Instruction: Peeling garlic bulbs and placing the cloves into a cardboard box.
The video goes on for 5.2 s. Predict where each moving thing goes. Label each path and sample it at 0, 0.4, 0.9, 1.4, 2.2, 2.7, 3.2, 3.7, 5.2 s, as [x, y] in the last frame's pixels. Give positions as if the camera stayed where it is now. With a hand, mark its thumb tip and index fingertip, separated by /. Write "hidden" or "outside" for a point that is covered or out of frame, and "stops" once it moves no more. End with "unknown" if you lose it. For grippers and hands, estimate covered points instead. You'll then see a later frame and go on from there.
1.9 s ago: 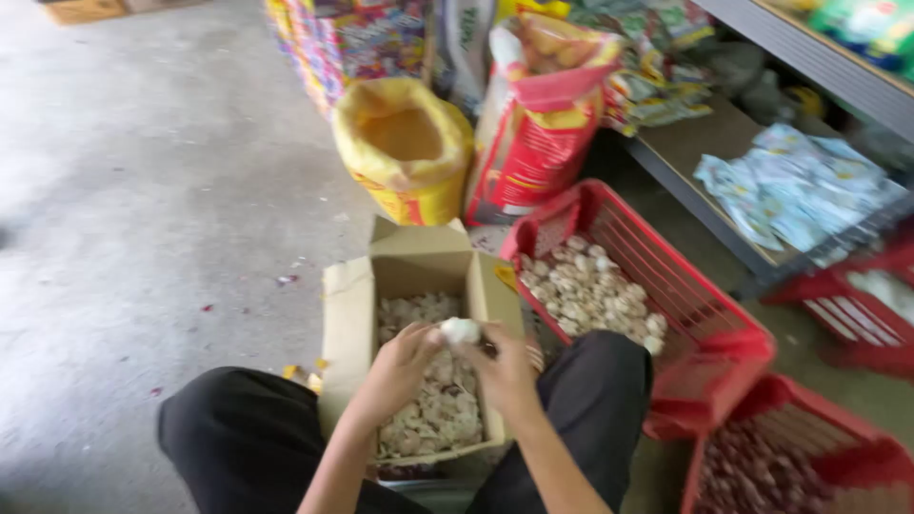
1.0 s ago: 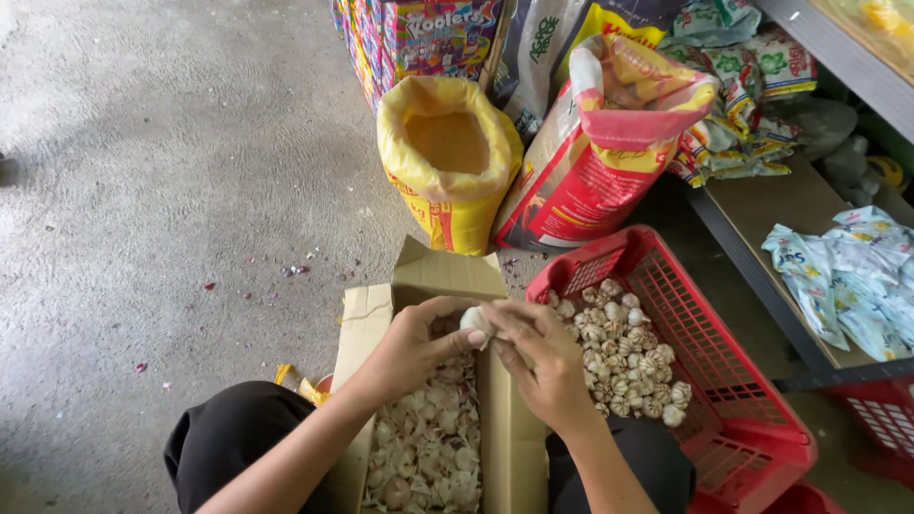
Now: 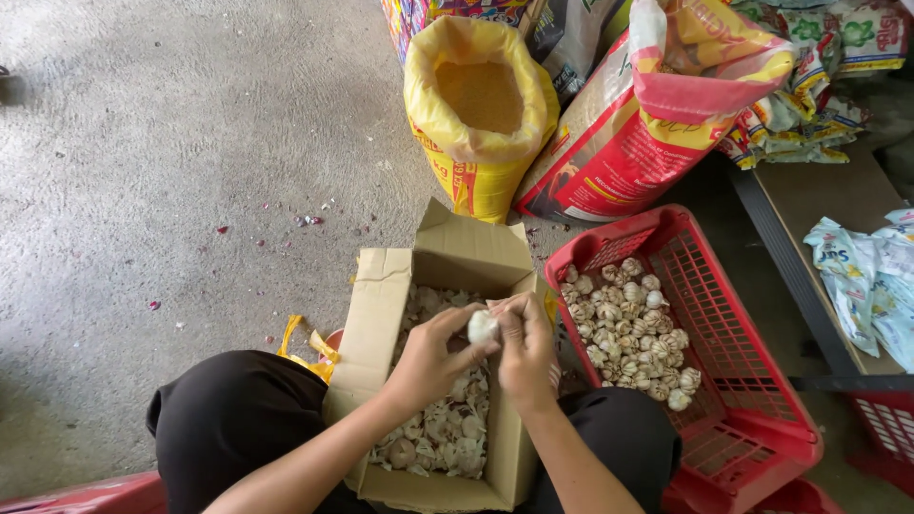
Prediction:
white garlic bulb: [483, 327] [475, 321] [466, 319] [471, 320] [482, 325] [470, 313] [472, 321] [481, 328] [472, 317]
left hand: [495, 345]/[482, 306] [485, 343]/[479, 299] [466, 319]/[475, 299] [475, 326]/[477, 304] [474, 329]/[489, 300] [467, 321]/[473, 289] [479, 336]/[474, 301] [477, 336]/[488, 305] [467, 319]/[482, 291]
right hand: [502, 308]/[497, 325] [491, 312]/[502, 314] [483, 324]/[476, 308] [493, 316]/[482, 307] [519, 300]/[518, 301] [489, 323]/[487, 303] [496, 318]/[490, 312] [516, 310]/[516, 306] [512, 308]/[513, 309]

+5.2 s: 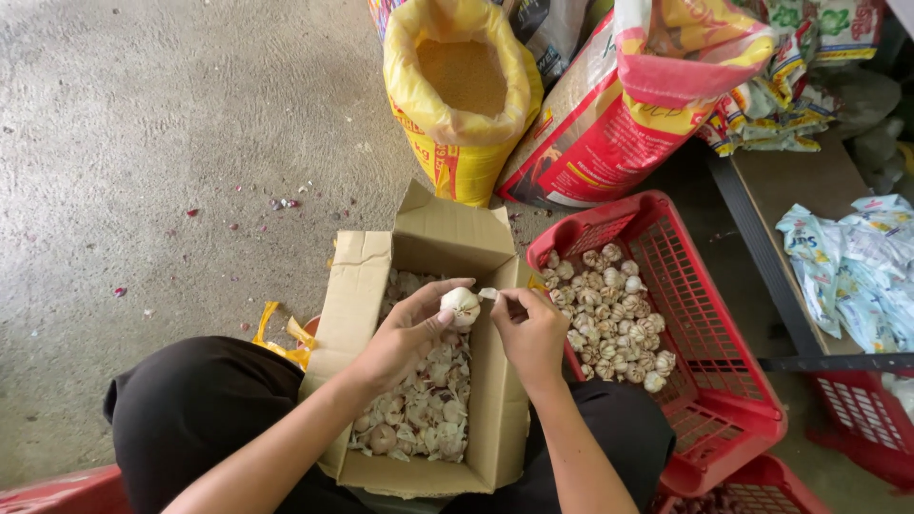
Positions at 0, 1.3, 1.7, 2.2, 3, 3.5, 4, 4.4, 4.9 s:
left hand: [455, 308]/[470, 281] [468, 320]/[454, 286] [445, 288]/[462, 288] [459, 305]/[456, 298] [444, 288]/[455, 294] [452, 302]/[448, 315] [473, 328]/[452, 310] [468, 317]/[456, 310] [466, 318]/[453, 301]
right hand: [499, 297]/[501, 298] [485, 307]/[482, 310] [500, 289]/[500, 293] [480, 302]/[472, 289] [496, 288]/[488, 273] [464, 315]/[458, 303] [483, 310]/[476, 302] stops

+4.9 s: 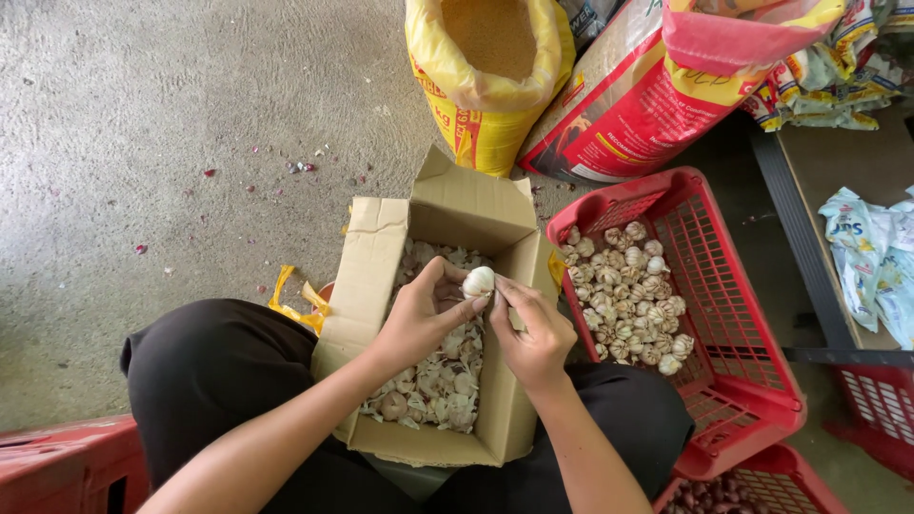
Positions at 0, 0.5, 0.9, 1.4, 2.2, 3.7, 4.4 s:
left hand: [480, 302]/[467, 283] [483, 303]/[467, 283] [484, 306]/[465, 286] [485, 306]/[468, 283] [447, 280]/[478, 267] [462, 285]/[474, 263] [453, 280]/[479, 262]
right hand: [501, 288]/[494, 283] [498, 286]/[494, 284] [498, 288]/[496, 290] [504, 287]/[506, 288] [529, 280]/[531, 278] [502, 287]/[492, 271] [488, 286]/[491, 299]

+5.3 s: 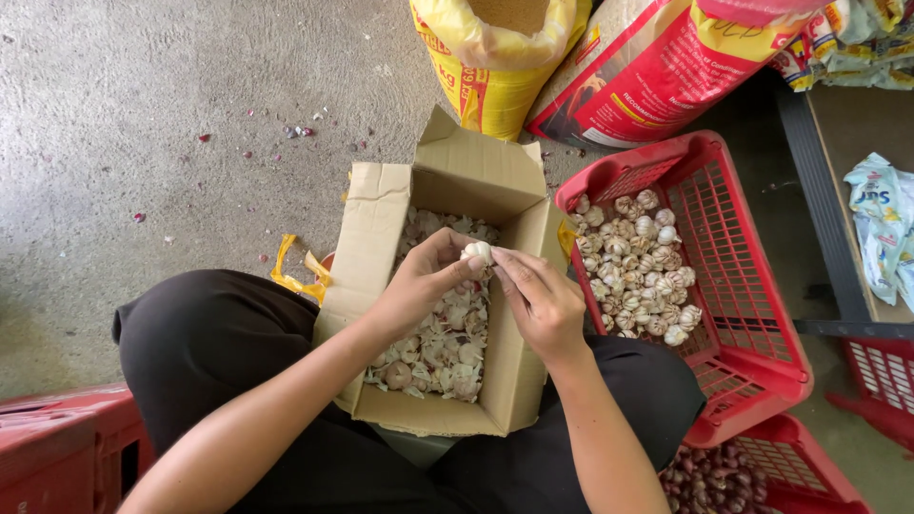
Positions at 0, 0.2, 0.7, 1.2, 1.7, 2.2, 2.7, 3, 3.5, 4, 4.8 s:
white garlic bulb: [477, 257] [478, 258] [481, 263] [481, 266] [472, 252] [477, 264] [474, 255] [477, 256] [472, 260] [504, 263] hidden
left hand: [480, 259]/[480, 251] [479, 258]/[479, 253] [483, 259]/[482, 258] [482, 266]/[494, 247] [471, 258]/[472, 237] [482, 271]/[483, 249] [474, 262]/[471, 238] [478, 258]/[485, 236] [455, 249]/[487, 234] [474, 261]/[477, 265] [429, 281]/[426, 266]
right hand: [501, 263]/[492, 254] [503, 259]/[495, 257] [510, 255]/[503, 258] [534, 246]/[535, 249] [492, 260]/[490, 244] [510, 254]/[509, 252] [496, 263]/[485, 240] [499, 257]/[490, 244] [505, 251]/[501, 243] [490, 278]/[496, 244] [411, 393]/[411, 398]

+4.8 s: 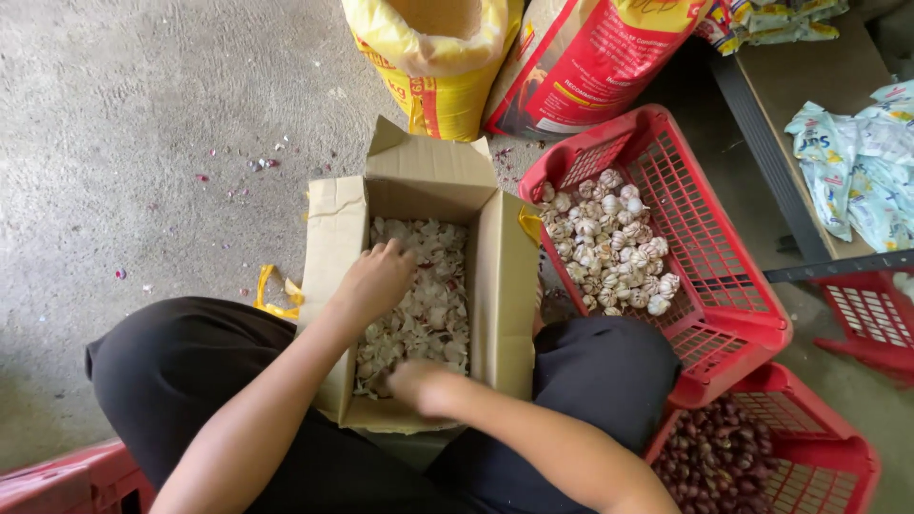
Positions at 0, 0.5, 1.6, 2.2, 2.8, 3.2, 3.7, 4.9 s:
left hand: [407, 279]/[402, 266] [408, 277]/[405, 263] [412, 256]/[417, 260] [408, 248]/[417, 249] [393, 236]/[416, 241] [413, 242]/[406, 252] [426, 263]/[414, 254] [409, 247]/[428, 237]
right hand: [405, 389]/[406, 394] [400, 369]/[405, 346] [417, 267]/[432, 295] [443, 262]/[446, 288] [458, 241]/[472, 262] [421, 267]/[421, 242] [436, 253]/[432, 248] [431, 251]/[437, 269]

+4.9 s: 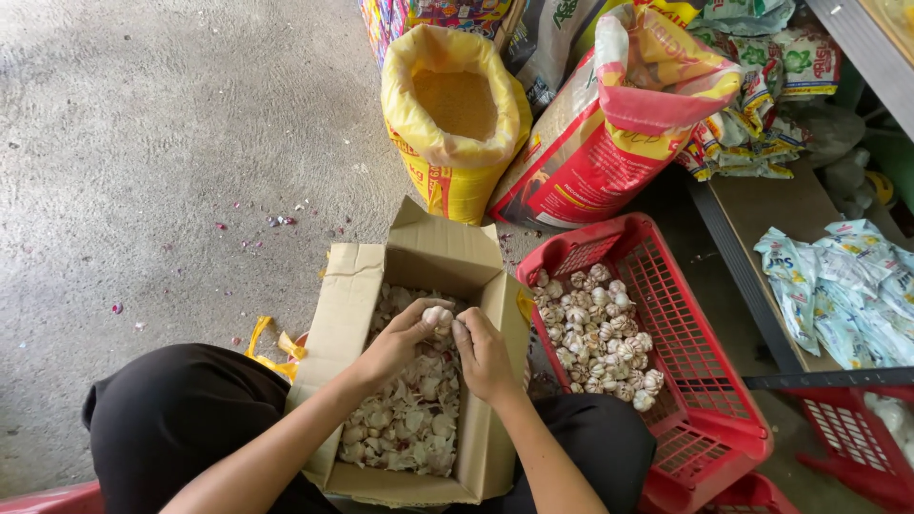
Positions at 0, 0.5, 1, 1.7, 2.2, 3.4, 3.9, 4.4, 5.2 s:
pinkish garlic bulb: [438, 320] [435, 323] [434, 337] [437, 334] [444, 321] [446, 320] [440, 320] [435, 322] [618, 390]
left hand: [435, 310]/[451, 302] [423, 312]/[448, 305] [436, 338]/[448, 319] [442, 345]/[439, 326] [452, 332]/[449, 309] [449, 328]/[457, 302] [448, 339]/[439, 298] [429, 341]/[435, 304] [414, 357]/[409, 347]
right hand: [458, 316]/[459, 334] [481, 321]/[477, 326] [455, 341]/[448, 321] [461, 346]/[457, 325] [465, 327]/[460, 321] [474, 321]/[461, 314] [453, 322]/[446, 302] [453, 326]/[447, 312] [503, 330]/[499, 321]

